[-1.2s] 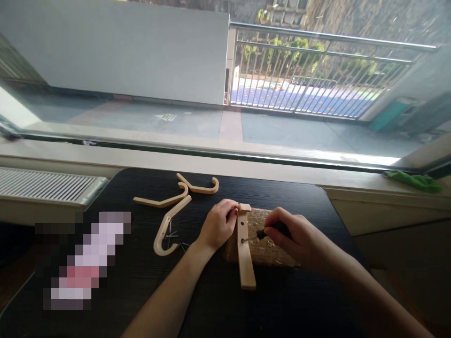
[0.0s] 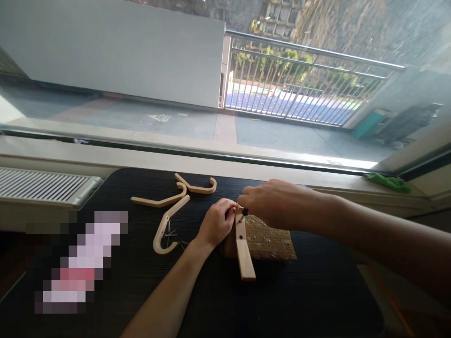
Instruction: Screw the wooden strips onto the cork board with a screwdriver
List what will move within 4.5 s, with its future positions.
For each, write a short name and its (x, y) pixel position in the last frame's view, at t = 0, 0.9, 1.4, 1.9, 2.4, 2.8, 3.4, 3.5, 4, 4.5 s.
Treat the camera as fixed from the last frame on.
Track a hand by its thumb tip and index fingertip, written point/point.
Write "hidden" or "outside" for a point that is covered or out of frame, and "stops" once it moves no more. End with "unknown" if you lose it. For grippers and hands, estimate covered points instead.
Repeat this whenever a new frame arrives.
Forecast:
right hand: (256, 207)/(249, 212) (255, 212)/(250, 219) (246, 219)/(262, 219) (245, 218)/(266, 219) (242, 218)/(267, 217) (243, 218)/(260, 215) (255, 214)/(243, 221) (254, 216)/(244, 223) (247, 219)/(249, 217) (248, 210)/(246, 215)

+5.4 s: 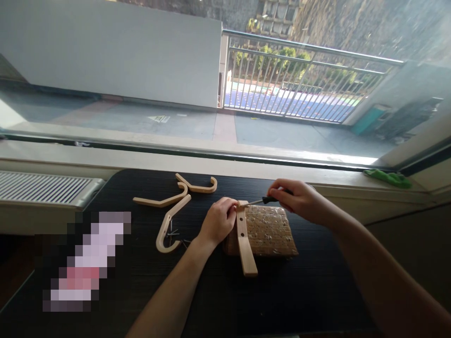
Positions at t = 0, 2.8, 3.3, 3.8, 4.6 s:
black-handled screwdriver: (266, 200) (282, 203) (280, 202) (276, 203) (280, 205)
curved wooden hook strip: (167, 221) (167, 221) (167, 221) (167, 220) (184, 230)
right hand: (267, 193)/(267, 200) (291, 200)/(283, 204) (290, 201)/(282, 204) (285, 204)/(278, 206) (288, 204)/(286, 205)

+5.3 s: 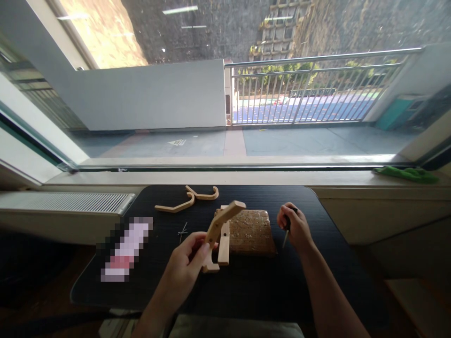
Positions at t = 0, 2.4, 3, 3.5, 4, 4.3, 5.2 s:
curved wooden hook strip: (214, 231) (221, 296) (219, 313) (247, 267) (244, 239) (246, 228) (246, 228)
left hand: (211, 243)/(214, 238) (213, 261)/(217, 250) (217, 269)/(224, 258) (210, 253)/(214, 241) (231, 266)/(215, 234) (236, 257)/(218, 228) (228, 252)/(224, 230)

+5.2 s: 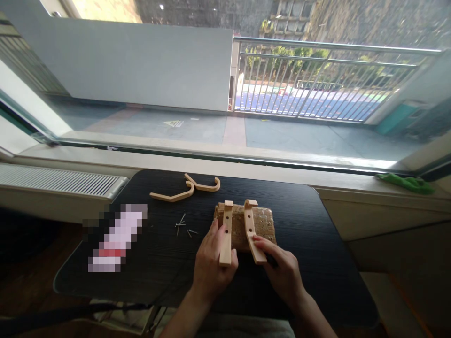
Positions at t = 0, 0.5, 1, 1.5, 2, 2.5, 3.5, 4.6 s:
black-handled screwdriver: hidden hidden hidden hidden hidden (260, 242) (248, 230) (256, 231)
curved wooden hook strip: (250, 226) (249, 226) (243, 228) (237, 229) stops
right hand: (262, 254)/(253, 245) (261, 253)/(251, 241) (254, 254)/(239, 245) (250, 259)/(234, 249) (247, 258)/(234, 248) (249, 236)/(240, 225) (237, 230)/(233, 219) (245, 229)/(242, 216)

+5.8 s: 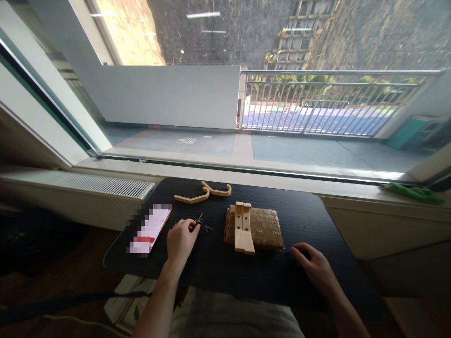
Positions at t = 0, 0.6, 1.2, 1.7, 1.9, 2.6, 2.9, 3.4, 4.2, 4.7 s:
black-handled screwdriver: hidden hidden hidden (262, 210) (257, 211) (256, 209) (256, 209) (267, 206) (279, 208) (279, 208)
small metal screw: (198, 222) (206, 221) (229, 211) (229, 207) (228, 210) (230, 209) (230, 209) (229, 209) (247, 215) (248, 215)
left hand: (197, 225)/(195, 227) (207, 221)/(206, 221) (228, 210)/(227, 208) (228, 207)/(226, 206) (226, 209)/(224, 209) (229, 210)/(229, 211) (229, 210)/(228, 211) (228, 210)/(228, 208) (246, 216)/(248, 217) (247, 216)/(249, 217)
right hand: (292, 248)/(291, 252) (292, 248)/(291, 252) (294, 246)/(293, 251) (254, 213)/(251, 201) (251, 213)/(247, 204) (252, 212)/(246, 207) (252, 211)/(246, 208) (259, 207)/(256, 202) (272, 205)/(269, 204) (272, 206)/(270, 203)

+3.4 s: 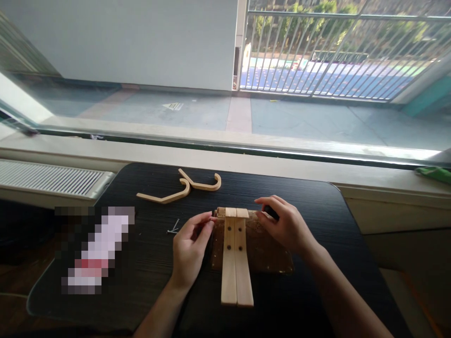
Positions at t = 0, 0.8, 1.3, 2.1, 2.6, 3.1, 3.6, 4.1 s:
black-handled screwdriver: (271, 212) (288, 213) (287, 214) (303, 205) (266, 202) (259, 205) (255, 207) (252, 210)
small metal screw: (214, 218) (241, 229) (242, 228) (240, 229) (242, 229) (241, 228) hidden hidden
left hand: (213, 222)/(213, 216) (239, 231)/(242, 231) (240, 230)/(243, 230) (241, 230)/(244, 229) (240, 229)/(244, 230) (240, 229)/(244, 231) (239, 229)/(243, 232) (238, 230)/(241, 235)
right hand: (259, 213)/(255, 204) (278, 209)/(273, 207) (277, 210)/(274, 205) (314, 180)/(297, 217) (270, 186)/(263, 212) (262, 188)/(256, 212) (256, 191)/(251, 215) (251, 194)/(251, 220)

